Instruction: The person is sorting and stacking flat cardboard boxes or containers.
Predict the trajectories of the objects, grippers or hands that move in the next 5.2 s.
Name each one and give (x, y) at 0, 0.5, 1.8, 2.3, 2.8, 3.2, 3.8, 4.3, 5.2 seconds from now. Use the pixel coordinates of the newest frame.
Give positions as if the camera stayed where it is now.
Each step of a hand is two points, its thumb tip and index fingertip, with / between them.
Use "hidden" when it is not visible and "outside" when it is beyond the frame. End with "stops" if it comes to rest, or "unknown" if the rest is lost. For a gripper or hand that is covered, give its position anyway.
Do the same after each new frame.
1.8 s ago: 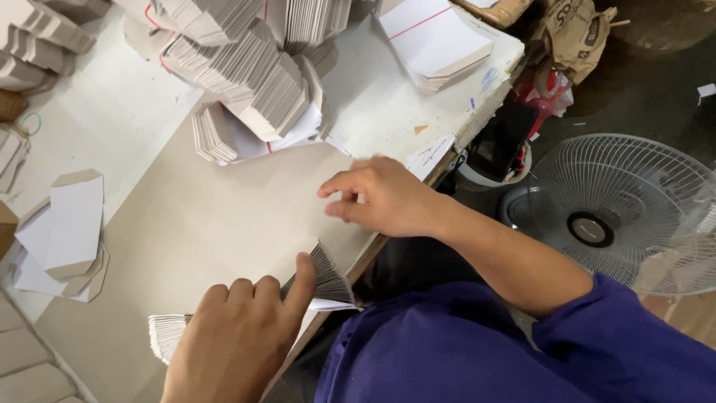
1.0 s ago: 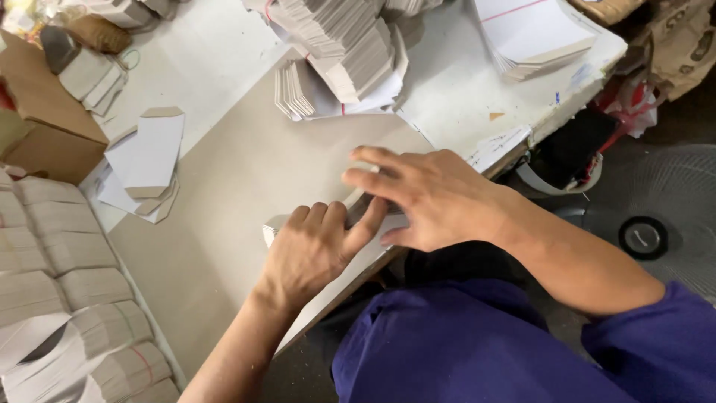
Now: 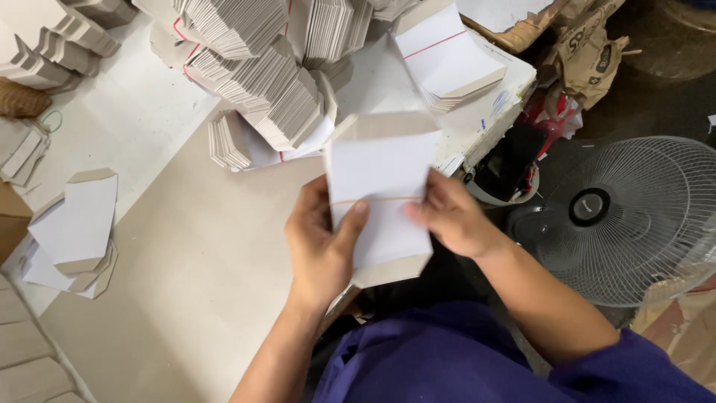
stack of cardboard blanks with yellow band: (380, 199) (595, 66) (434, 100) stops
stack of white cardboard blanks: (445, 54) (458, 45) (241, 296) (206, 320) (231, 317) (215, 296) (151, 328) stops
red rubber band: (434, 45) (450, 33) (237, 277) (204, 241) stops
bunch of cardboard blanks with folded flaps: hidden hidden hidden hidden hidden hidden (205, 396) outside outside
left hand: (362, 204)/(345, 179) (448, 42)/(401, 53) (248, 312)/(227, 284) (232, 339)/(212, 301) (230, 356)/(197, 342) (253, 326)/(246, 324) outside/(241, 350) outside/(228, 368) outside/(217, 371)
right hand: (407, 209)/(394, 170) (633, 61)/(620, 52) (299, 259)/(307, 253) (259, 310)/(242, 239) (260, 258)/(269, 240) (266, 358)/(240, 323) (234, 375)/(202, 374) (290, 332)/(273, 330) (289, 347)/(275, 348)

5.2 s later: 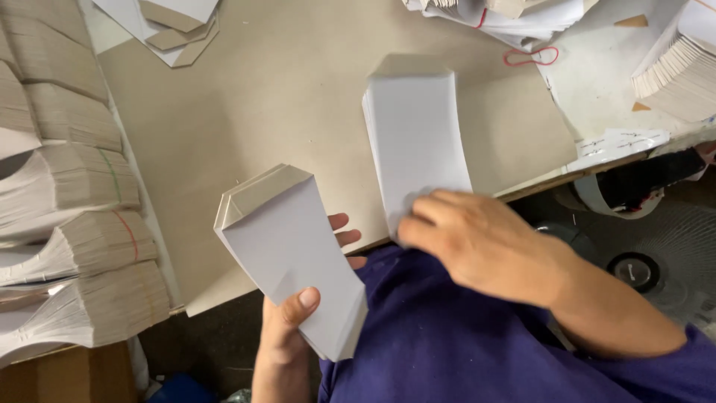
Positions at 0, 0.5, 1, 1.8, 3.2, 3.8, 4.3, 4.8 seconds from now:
bunch of cardboard blanks with folded flaps: (293, 260) (361, 276) (333, 241) (330, 257) (352, 272) (344, 290) (339, 301) (356, 279)
left hand: (323, 292)/(322, 217) (354, 308)/(403, 238) (323, 268)/(350, 199) (332, 266)/(359, 202) (301, 267)/(409, 249) (314, 250)/(391, 240) (323, 245)/(380, 244) (332, 274)/(400, 240)
right hand: (429, 241)/(410, 233) (403, 210)/(412, 178) (421, 325)/(415, 320) (432, 294)/(428, 285) (416, 343)/(411, 332) (395, 326)/(412, 319) (391, 345)/(392, 349) (390, 294)/(381, 277)

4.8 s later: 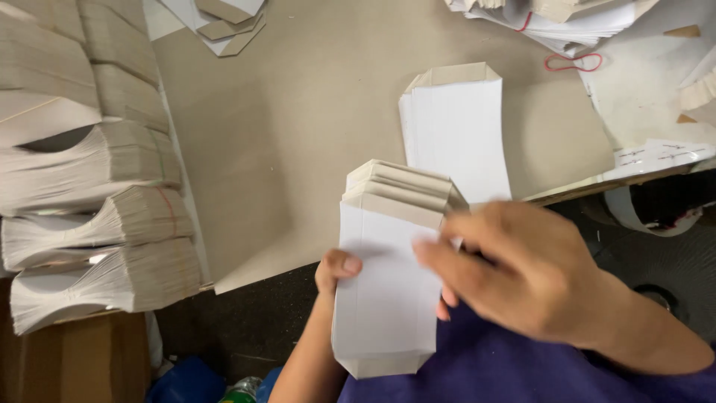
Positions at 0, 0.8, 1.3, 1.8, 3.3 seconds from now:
bunch of cardboard blanks with folded flaps: (389, 271) (406, 270) (339, 251) (377, 230) (382, 241)
left hand: (363, 264)/(431, 239) (385, 234)/(452, 237) (316, 233)/(359, 200) (353, 239)/(396, 183) (359, 247)/(397, 192)
right hand: (425, 287)/(422, 268) (435, 169)/(414, 157) (472, 227)/(454, 214) (439, 335)/(451, 321) (463, 328)/(453, 315)

